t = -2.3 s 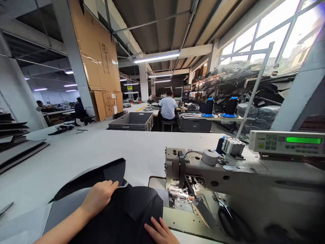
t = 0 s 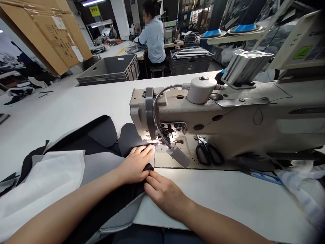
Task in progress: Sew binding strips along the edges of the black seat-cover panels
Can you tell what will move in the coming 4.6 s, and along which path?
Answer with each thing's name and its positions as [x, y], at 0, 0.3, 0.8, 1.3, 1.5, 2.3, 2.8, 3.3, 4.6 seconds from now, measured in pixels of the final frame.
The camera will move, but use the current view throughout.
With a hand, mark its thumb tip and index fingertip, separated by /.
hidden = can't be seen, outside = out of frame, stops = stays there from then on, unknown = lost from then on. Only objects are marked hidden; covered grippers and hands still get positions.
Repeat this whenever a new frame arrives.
black seat cover with orange stripe and grey flaps: [84, 173] [85, 173] [82, 176] [81, 175] [81, 175] [86, 185] [91, 176] [90, 173] [80, 177]
left hand: [144, 168]/[154, 152] [146, 167]/[154, 150] [145, 167]/[154, 152] [148, 168]/[153, 155] [149, 161]/[154, 151] [141, 185]/[149, 170] [146, 170]/[152, 159] [150, 158]/[152, 157] [111, 186]/[126, 162]
right hand: [149, 184]/[149, 188] [151, 182]/[150, 187] [151, 182]/[150, 186] [152, 185]/[145, 187] [151, 181]/[145, 180] [147, 206]/[143, 195] [146, 199]/[145, 179] [149, 186]/[143, 171] [145, 179]/[140, 174]

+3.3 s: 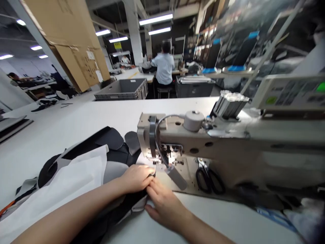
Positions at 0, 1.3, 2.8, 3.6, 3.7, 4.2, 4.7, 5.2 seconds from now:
black seat cover with orange stripe and grey flaps: [94, 183] [83, 185] [88, 195] [90, 195] [91, 196] [92, 194] [95, 186] [96, 184]
left hand: [150, 175]/[152, 175] [110, 200]/[127, 176] [136, 213]/[147, 202] [134, 207]/[147, 186] [138, 208]/[150, 188] [146, 198]/[155, 185] [151, 177]/[149, 178] [145, 186]/[146, 184]
right hand: [146, 206]/[142, 188] [143, 198]/[139, 191] [147, 221]/[144, 220] [144, 220]/[142, 217] [143, 223]/[139, 211] [150, 217]/[144, 203] [150, 199]/[150, 182] [153, 194]/[149, 185]

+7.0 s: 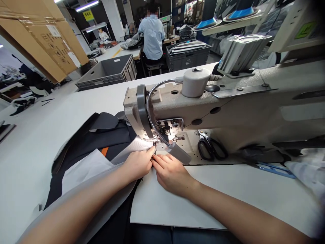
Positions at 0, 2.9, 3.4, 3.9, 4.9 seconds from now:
black seat cover with orange stripe and grey flaps: [91, 180] hidden [106, 187] [109, 193] [103, 200]

